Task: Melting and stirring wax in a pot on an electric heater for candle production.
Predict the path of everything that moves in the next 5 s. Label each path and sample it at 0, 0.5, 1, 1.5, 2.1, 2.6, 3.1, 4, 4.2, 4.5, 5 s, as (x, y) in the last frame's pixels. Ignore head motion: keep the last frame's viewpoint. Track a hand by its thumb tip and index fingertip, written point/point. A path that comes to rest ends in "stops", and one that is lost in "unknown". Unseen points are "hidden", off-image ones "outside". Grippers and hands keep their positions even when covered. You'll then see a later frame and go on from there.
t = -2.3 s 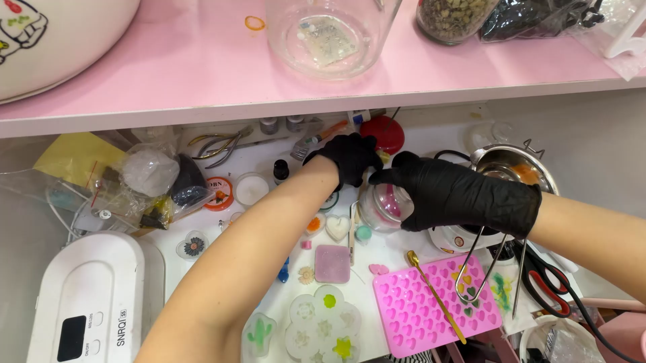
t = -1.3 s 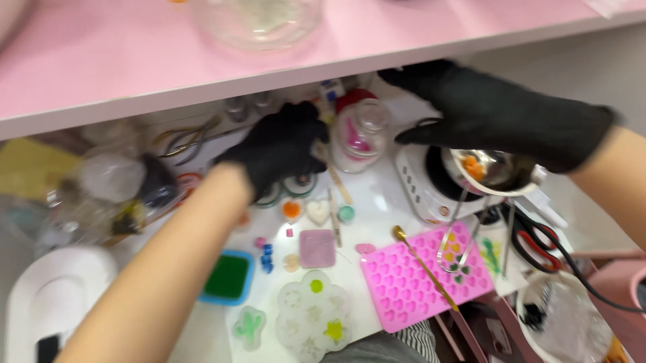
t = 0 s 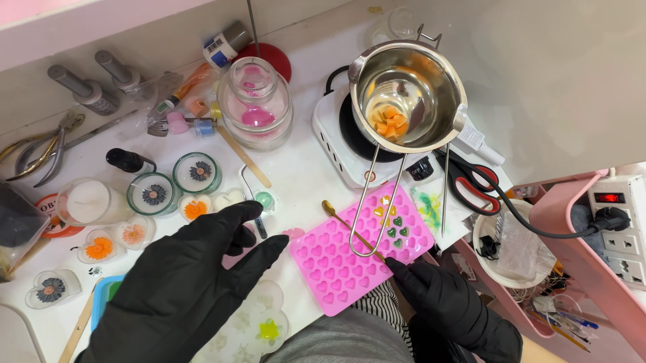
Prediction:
steel melting pot: (408, 98) (408, 98) (408, 98) (408, 98) (408, 98) (402, 116) (396, 118) (395, 113) (395, 112) (390, 111) (391, 110)
long gold spoon: (361, 238) (361, 238) (361, 233) (361, 228) (381, 223) (527, 182) (421, 89) (426, 96) (413, 78) (431, 69) (432, 88)
left hand: (262, 289)/(252, 253) (229, 304)/(234, 272) (262, 260)/(282, 224) (281, 233)/(307, 217) (295, 217)/(307, 192) (382, 226)/(391, 210) (353, 207)/(365, 211) (344, 196)/(356, 189) stops

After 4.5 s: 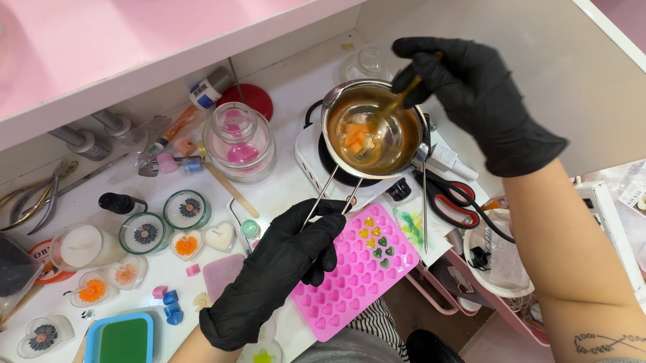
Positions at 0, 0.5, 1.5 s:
long gold spoon: (401, 98) (403, 115) (403, 114)
right hand: (416, 71)/(395, 56) (407, 80)/(382, 63) (411, 79)/(388, 74)

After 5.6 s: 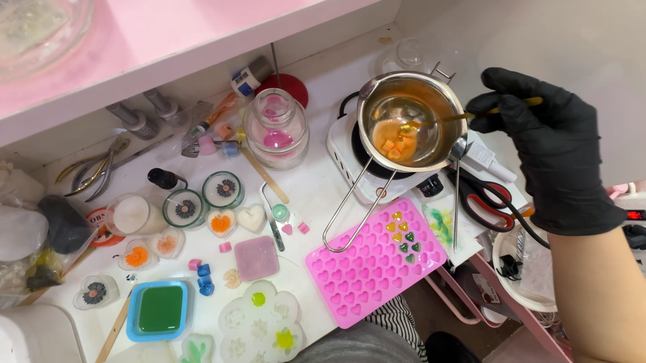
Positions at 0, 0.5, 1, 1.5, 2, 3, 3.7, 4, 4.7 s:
steel melting pot: (412, 122) (412, 122) (412, 122) (392, 124) (393, 128) (391, 129) (393, 134) stops
long gold spoon: (470, 114) (456, 120) (424, 125) (444, 109) (441, 113) (427, 124) (444, 124) (428, 142) (421, 137)
right hand: (503, 98)/(494, 77) (477, 109)/(467, 82) (467, 109)/(448, 82) (476, 98)/(469, 72) (481, 93)/(464, 75) (461, 81)/(439, 72) (478, 109)/(476, 95) (461, 125)/(455, 116) (453, 125)/(445, 115)

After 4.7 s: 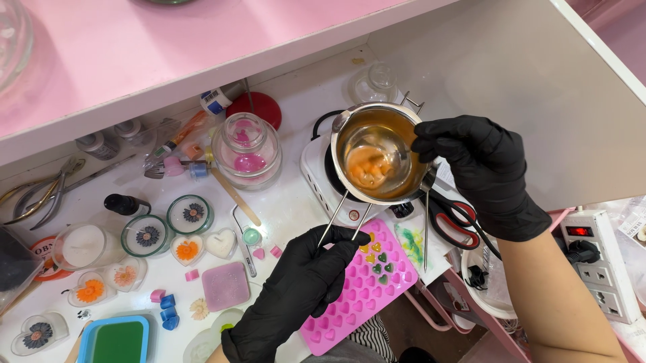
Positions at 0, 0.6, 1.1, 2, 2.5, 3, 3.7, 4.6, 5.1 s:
long gold spoon: (407, 152) (400, 150) (393, 161) (423, 136) (440, 141) (420, 170) (442, 149) (421, 150) (407, 146)
right hand: (437, 141)/(430, 131) (434, 145)/(420, 133) (434, 151)/(417, 139) (471, 111)/(455, 104) (482, 121)/(465, 116) (468, 136)/(450, 132) (506, 132)/(492, 124) (444, 158)/(439, 142) (441, 145)/(429, 114)

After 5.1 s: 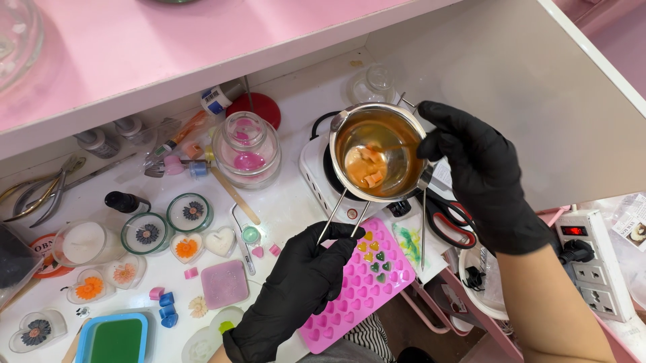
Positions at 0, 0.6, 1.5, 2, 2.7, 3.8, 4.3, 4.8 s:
long gold spoon: (407, 146) (399, 156) (413, 155) (414, 157) (402, 162) (396, 180) (407, 183) (417, 152)
right hand: (440, 145)/(428, 115) (427, 170)/(407, 134) (450, 140)/(446, 133) (444, 157)/(439, 152) (433, 165)/(425, 153) (427, 176)/(417, 155) (427, 175)/(415, 157) (454, 143)/(449, 130)

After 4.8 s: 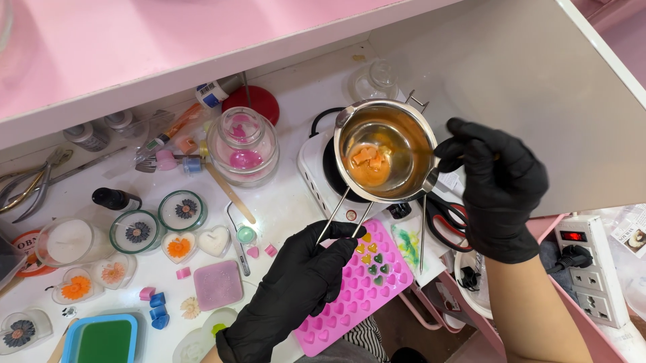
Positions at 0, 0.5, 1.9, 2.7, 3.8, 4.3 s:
steel melting pot: (386, 151) (388, 152) (394, 155) (399, 156) stops
long gold spoon: (426, 151) (410, 164) (443, 149) (461, 152) (443, 171) (437, 179)
right hand: (466, 144)/(460, 130) (435, 161)/(432, 142) (504, 141)/(491, 128) (519, 144)/(510, 130) (498, 156)/(489, 143) (488, 176)/(488, 165)

